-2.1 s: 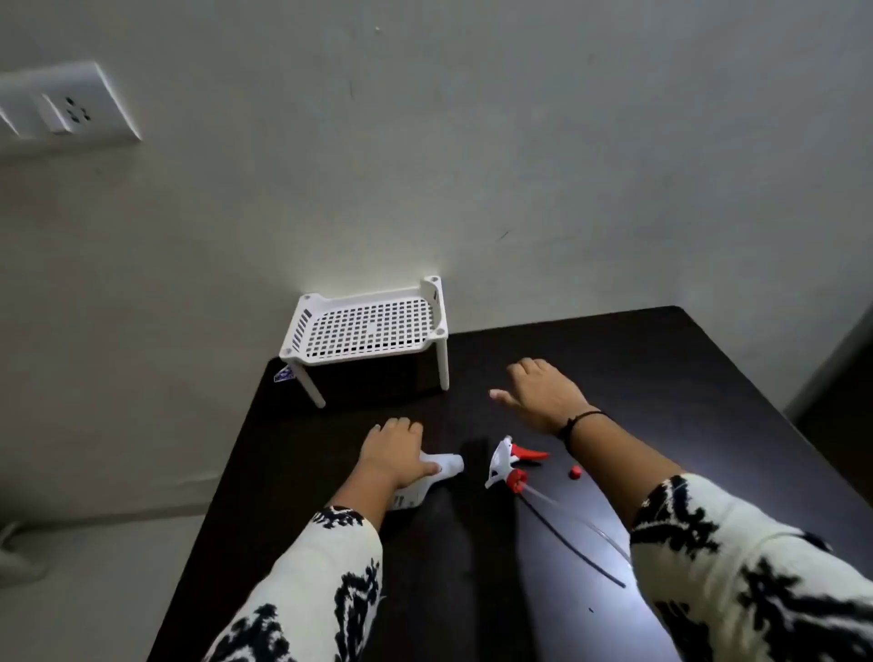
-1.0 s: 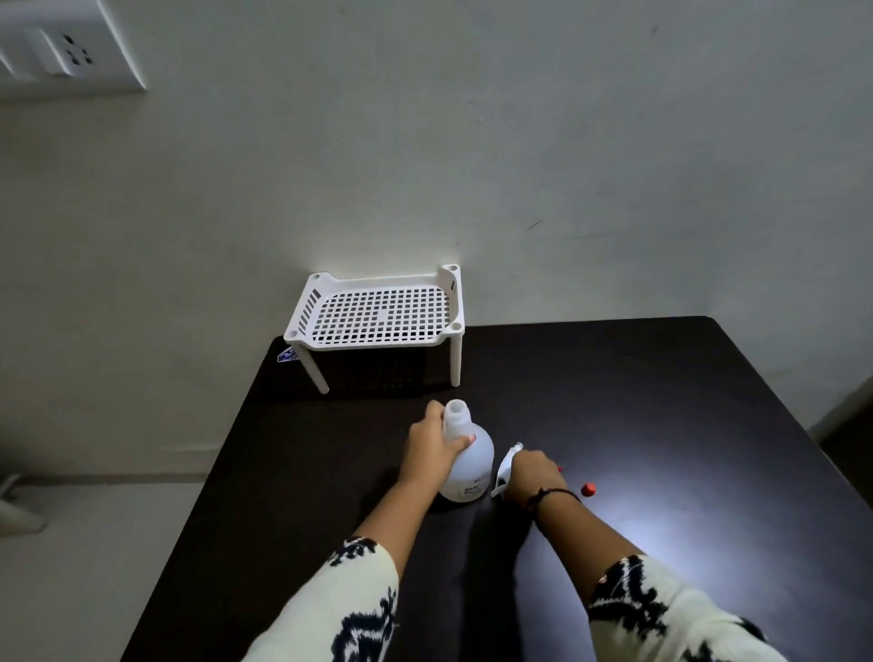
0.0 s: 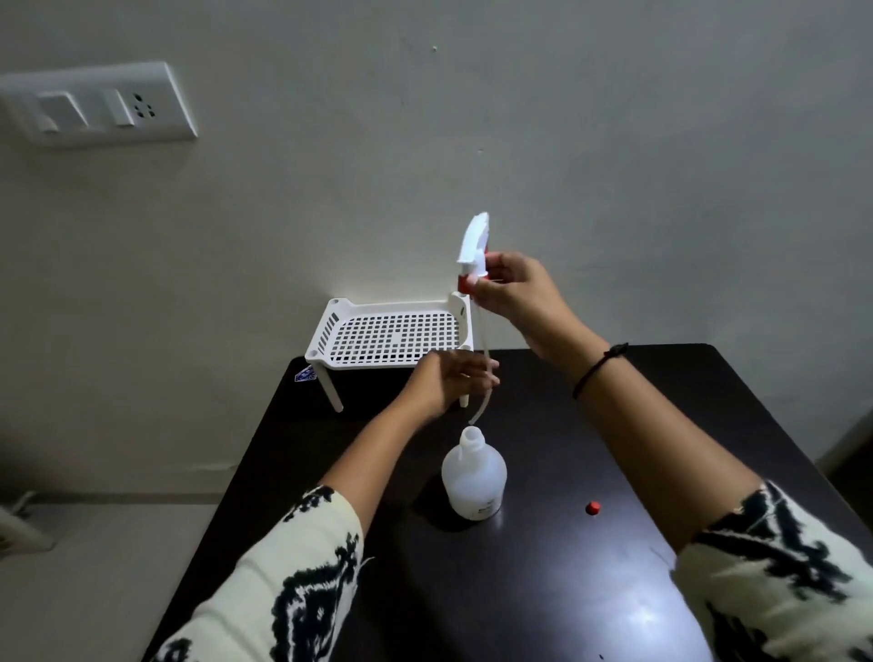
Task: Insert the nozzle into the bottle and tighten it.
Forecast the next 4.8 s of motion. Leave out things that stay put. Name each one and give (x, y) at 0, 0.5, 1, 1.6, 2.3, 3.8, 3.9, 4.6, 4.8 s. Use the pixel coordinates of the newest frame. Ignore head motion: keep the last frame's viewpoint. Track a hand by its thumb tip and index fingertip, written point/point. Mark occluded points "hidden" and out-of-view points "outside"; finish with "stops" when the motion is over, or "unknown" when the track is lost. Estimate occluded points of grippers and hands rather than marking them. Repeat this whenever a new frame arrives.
white and red trigger spray nozzle with tube: (473, 251) (448, 287) (456, 354) (476, 411) (464, 415) (476, 417) stops
left hand: (477, 387)/(489, 370) (470, 402)/(479, 395) (490, 450)/(480, 410) (475, 447)/(475, 421) (471, 458)/(478, 432) (460, 446)/(471, 450) (458, 443)/(480, 454) (458, 446)/(459, 444) (456, 443)/(460, 445)
right hand: (462, 283)/(458, 274) (442, 322)/(442, 308) (452, 388)/(442, 374) (462, 442)/(468, 425) (466, 442)/(462, 419) (458, 443)/(476, 429) (455, 446)/(473, 432) (455, 445)/(458, 444) (458, 438)/(460, 446)

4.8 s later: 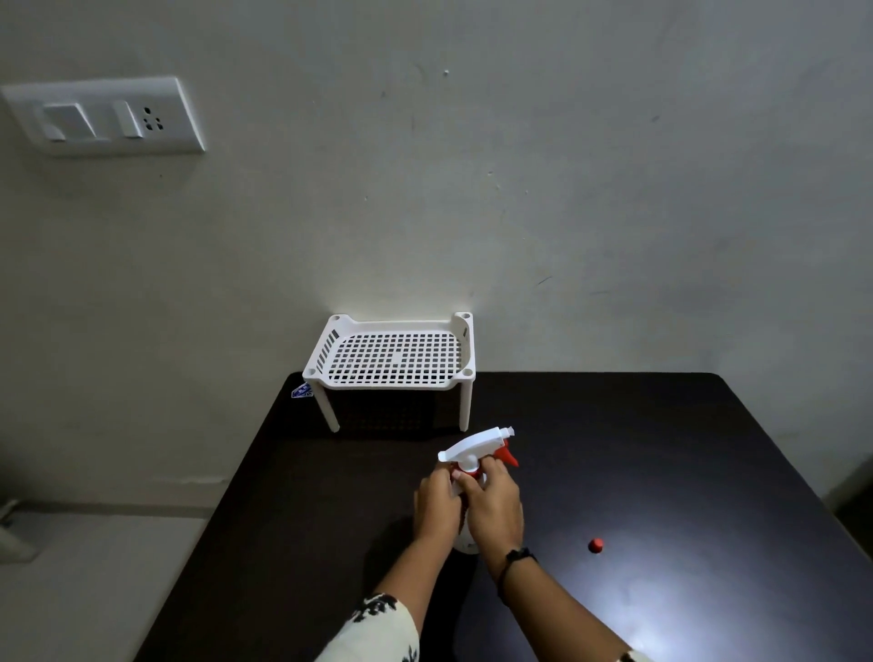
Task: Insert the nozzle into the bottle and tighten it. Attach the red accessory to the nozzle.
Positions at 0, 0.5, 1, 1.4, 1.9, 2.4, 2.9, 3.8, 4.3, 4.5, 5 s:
translucent white plastic bottle: (465, 530) (478, 515) stops
small red nozzle cap: (596, 545) (573, 508) (548, 468) (526, 434) (511, 439) stops
left hand: (455, 474)/(459, 475) (486, 495)/(461, 472) (486, 496)/(464, 474) (482, 497)/(464, 474) (480, 491)/(463, 468) stops
right hand: (458, 469)/(459, 478) (563, 533)/(560, 498) (586, 540)/(577, 547) (523, 434)/(516, 422) (509, 429)/(504, 427) (510, 426)/(504, 438) (506, 425)/(508, 437) (501, 405)/(515, 449) (501, 409)/(509, 449) (506, 422)/(508, 433) (506, 403)/(518, 445)

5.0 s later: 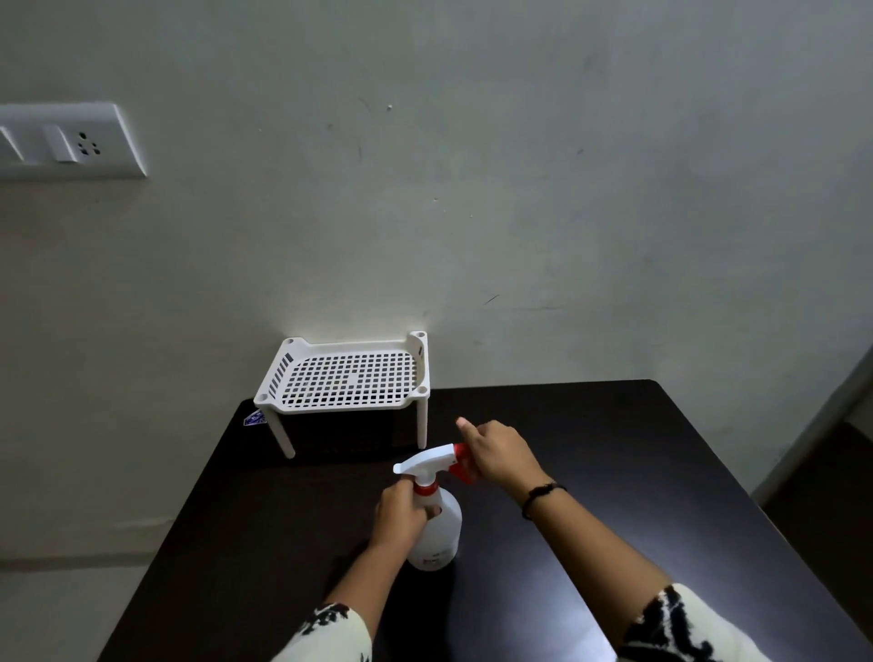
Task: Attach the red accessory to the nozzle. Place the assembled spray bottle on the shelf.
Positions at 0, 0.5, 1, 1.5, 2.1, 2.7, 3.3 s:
translucent white plastic bottle: (435, 530) (437, 529) (437, 530) (436, 528) (415, 515) (447, 327) (392, 336)
white and red trigger spray nozzle with tube: (428, 464) (429, 465) (428, 464) (427, 463) (428, 462) (489, 274) (408, 287)
small red nozzle cap: (460, 450) (459, 449) (458, 449) (460, 447) (460, 448) (526, 271) (433, 279)
left hand: (435, 502)/(421, 484) (434, 503)/(422, 489) (434, 501)/(424, 488) (435, 501)/(420, 488) (370, 446)/(367, 442) (367, 404)/(379, 410) (366, 402)/(373, 410)
right hand: (457, 418)/(469, 458) (459, 437)/(461, 462) (455, 435)/(459, 466) (477, 436)/(476, 465) (400, 536)/(415, 471) (424, 337)/(466, 300) (373, 350)/(403, 321)

